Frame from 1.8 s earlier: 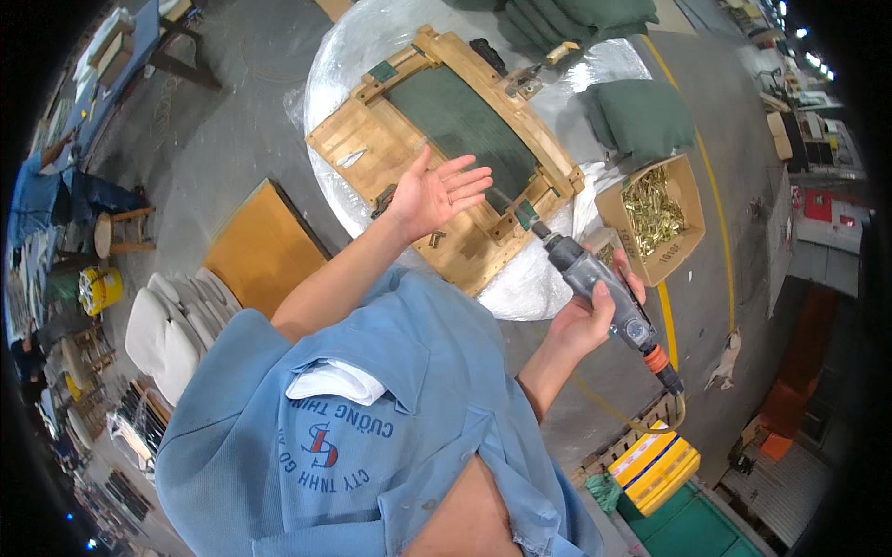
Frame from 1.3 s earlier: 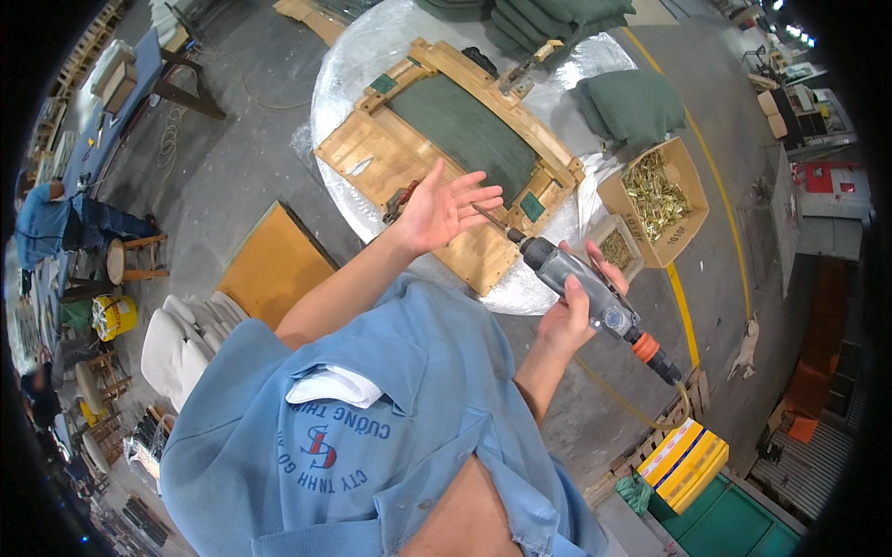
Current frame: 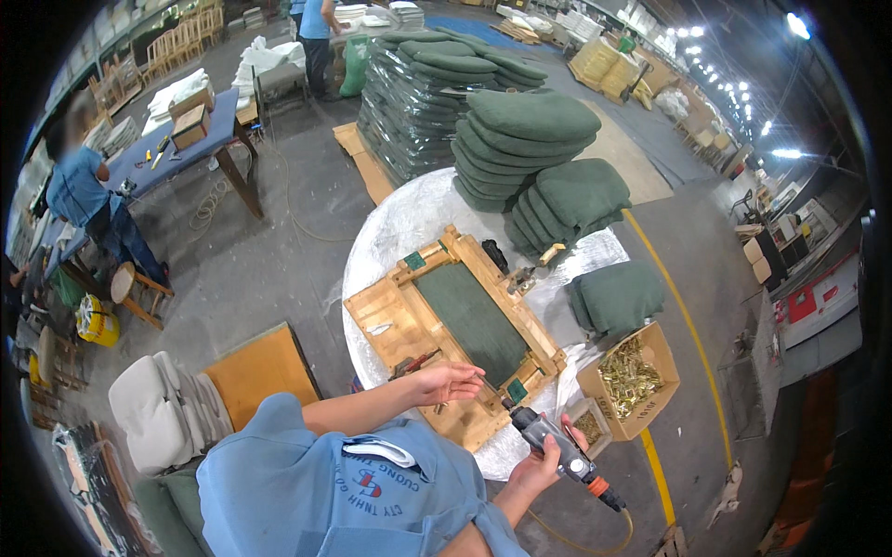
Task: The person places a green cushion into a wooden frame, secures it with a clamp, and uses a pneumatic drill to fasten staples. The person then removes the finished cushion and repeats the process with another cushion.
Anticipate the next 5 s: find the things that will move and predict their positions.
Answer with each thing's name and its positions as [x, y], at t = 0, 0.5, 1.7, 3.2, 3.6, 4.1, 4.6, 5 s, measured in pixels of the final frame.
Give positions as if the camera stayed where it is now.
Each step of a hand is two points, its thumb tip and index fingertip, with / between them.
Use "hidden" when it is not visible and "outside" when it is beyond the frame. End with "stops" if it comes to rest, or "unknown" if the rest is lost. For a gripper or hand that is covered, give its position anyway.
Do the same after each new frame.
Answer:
pneumatic screwdriver: [560, 448] [555, 445] [593, 403] [581, 371] [588, 387] [554, 442] [545, 448] [544, 452]
left hand: [471, 371]/[483, 374] [465, 368]/[468, 368] [484, 317]/[479, 328] [482, 326]/[475, 336] [450, 305]/[469, 319] [456, 319]/[485, 338] unknown
right hand: [547, 438]/[575, 429] [542, 437]/[569, 426] [575, 387]/[595, 381] [556, 357]/[573, 352] [567, 369]/[590, 363] [537, 426]/[566, 414] [528, 428]/[556, 420] [528, 434]/[556, 426]

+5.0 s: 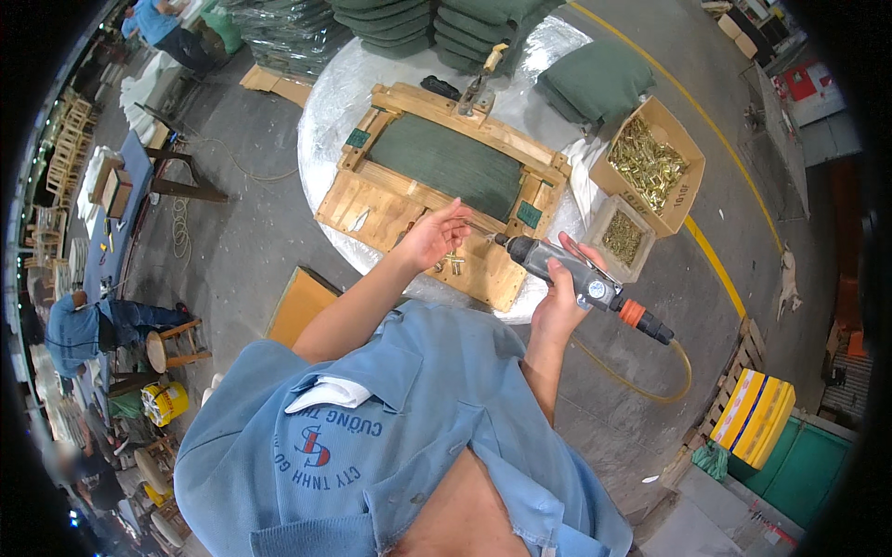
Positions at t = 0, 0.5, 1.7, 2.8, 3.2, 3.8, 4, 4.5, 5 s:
pneumatic screwdriver: [580, 280] [582, 276] [426, 102] [411, 87] [411, 84] [410, 76] [422, 84] [392, 151] [397, 172]
left hand: [453, 201]/[468, 213] [458, 213]/[454, 225] [398, 150]/[403, 137] [405, 156]/[412, 141] [406, 155]/[414, 139] [392, 139]/[394, 133] [357, 144]/[370, 148] [310, 136]/[351, 129] [347, 152]/[362, 158]
right hand: [553, 264]/[582, 243] [553, 261]/[581, 242] [403, 100]/[430, 77] [392, 92]/[407, 71] [391, 89]/[406, 69] [386, 86]/[400, 69] [394, 91]/[407, 72] [372, 147]/[398, 122] [377, 164]/[404, 140]

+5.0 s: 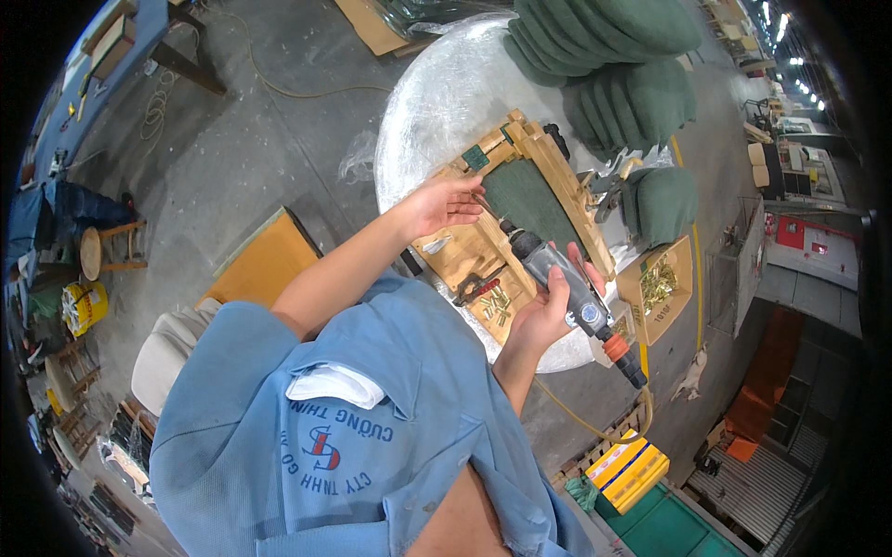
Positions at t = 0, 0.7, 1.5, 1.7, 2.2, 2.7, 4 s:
pneumatic screwdriver: [571, 294] [583, 284] [588, 186] [587, 183] [567, 168] [546, 378] [592, 308]
left hand: [474, 180]/[480, 192] [496, 172]/[510, 193] [489, 153]/[470, 150] [490, 153]/[471, 147] [490, 152]/[471, 149] [482, 150]/[463, 148] [466, 152]/[446, 148]
right hand: [555, 270]/[587, 265] [579, 268]/[603, 267] [561, 166]/[585, 161] [559, 164]/[584, 157] [530, 153]/[554, 143] [562, 390]/[557, 375] [632, 240]/[625, 224]

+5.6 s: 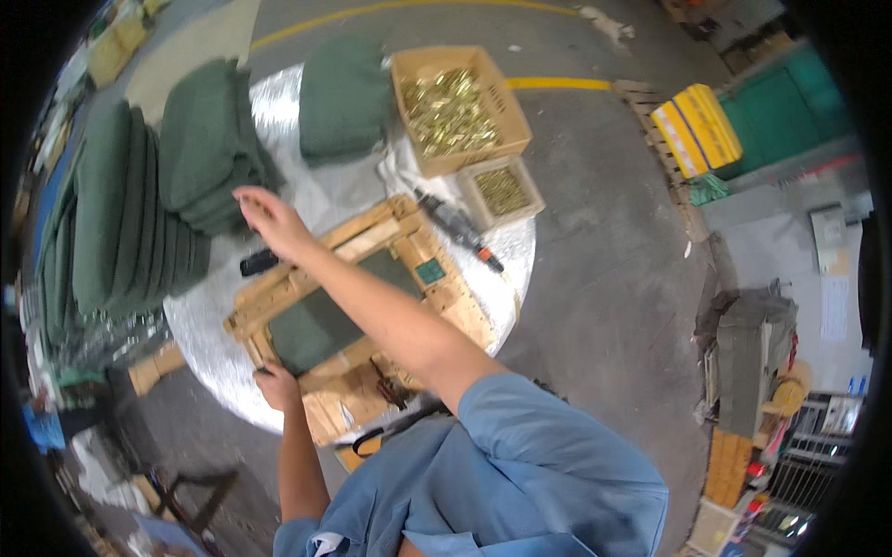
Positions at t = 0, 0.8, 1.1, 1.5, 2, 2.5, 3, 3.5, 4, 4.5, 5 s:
curved wooden jig bar: [321, 265] [321, 265] [321, 265] [321, 265] [321, 265] [323, 249] [268, 348] [249, 387] [240, 365] [236, 372] [236, 372]
toggle clamp with red handle: [390, 389] [374, 373] [391, 385] [387, 376] [388, 375] [387, 374] [387, 373] [391, 375] [394, 385] stops
left hand: [266, 354]/[263, 367] [269, 337]/[259, 349] [273, 340]/[262, 348] [270, 341]/[258, 348] [299, 318]/[268, 297] [293, 302]/[270, 273] [280, 400]/[261, 394] [268, 405]/[258, 402] [264, 387]/[249, 394] [276, 364]/[241, 363] [284, 335]/[259, 323]
right hand: [253, 198]/[247, 201] [357, 362]/[363, 368] [383, 381]/[395, 388] [385, 388]/[394, 391] [386, 388]/[393, 394] [386, 383]/[390, 391] [388, 380]/[394, 388] [389, 380]/[399, 391] [386, 349]/[389, 343] [399, 335]/[394, 316] [400, 343]/[403, 317]

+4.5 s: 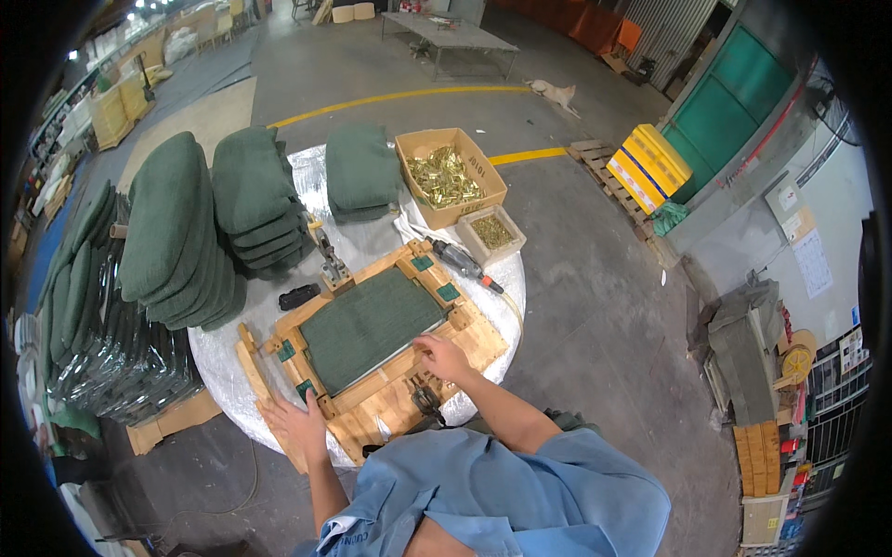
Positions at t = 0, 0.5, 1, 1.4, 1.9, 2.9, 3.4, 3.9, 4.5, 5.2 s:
green cushion: [369, 327] [369, 327] [371, 328] [368, 328] [367, 319] [378, 272] [467, 108] [423, 23] [355, 149] [521, 327]
left hand: [309, 394]/[273, 395] [316, 369]/[292, 358] [318, 379]/[296, 364] [319, 382]/[298, 366] [352, 375]/[327, 354] [340, 362]/[334, 348] [351, 330]/[351, 307] [371, 370]/[333, 355] [374, 368]/[336, 349] [384, 315]/[443, 300]
right hand: [423, 357]/[417, 342] [425, 365]/[425, 343] [407, 321]/[411, 330] [398, 321]/[406, 328] [399, 316]/[410, 317] [461, 389]/[460, 362] [500, 177]/[485, 159] [408, 8]/[402, 6] [382, 149]/[384, 157] [628, 274]/[629, 243]

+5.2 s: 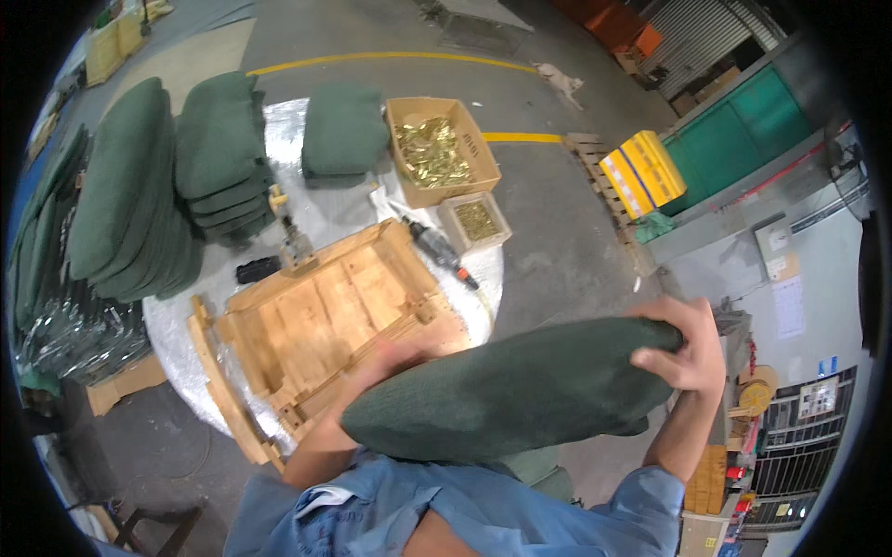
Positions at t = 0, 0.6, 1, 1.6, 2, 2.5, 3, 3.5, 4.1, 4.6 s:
green cushion: [516, 390] [424, 352] [715, 134] [435, 129] [361, 146] [364, 144] [360, 121] [355, 134] [373, 117] [341, 101]
left hand: [356, 324]/[426, 313] [387, 366]/[395, 334] [678, 246]/[656, 105] unknown
right hand: [642, 343]/[650, 303] [493, 337]/[525, 304] [667, 227]/[630, 200] [437, 54]/[436, 71] [382, 135]/[397, 150] [381, 137]/[400, 151] [383, 142]/[396, 164] [391, 140]/[412, 160] [395, 136]/[418, 146] [278, 111]/[280, 113]

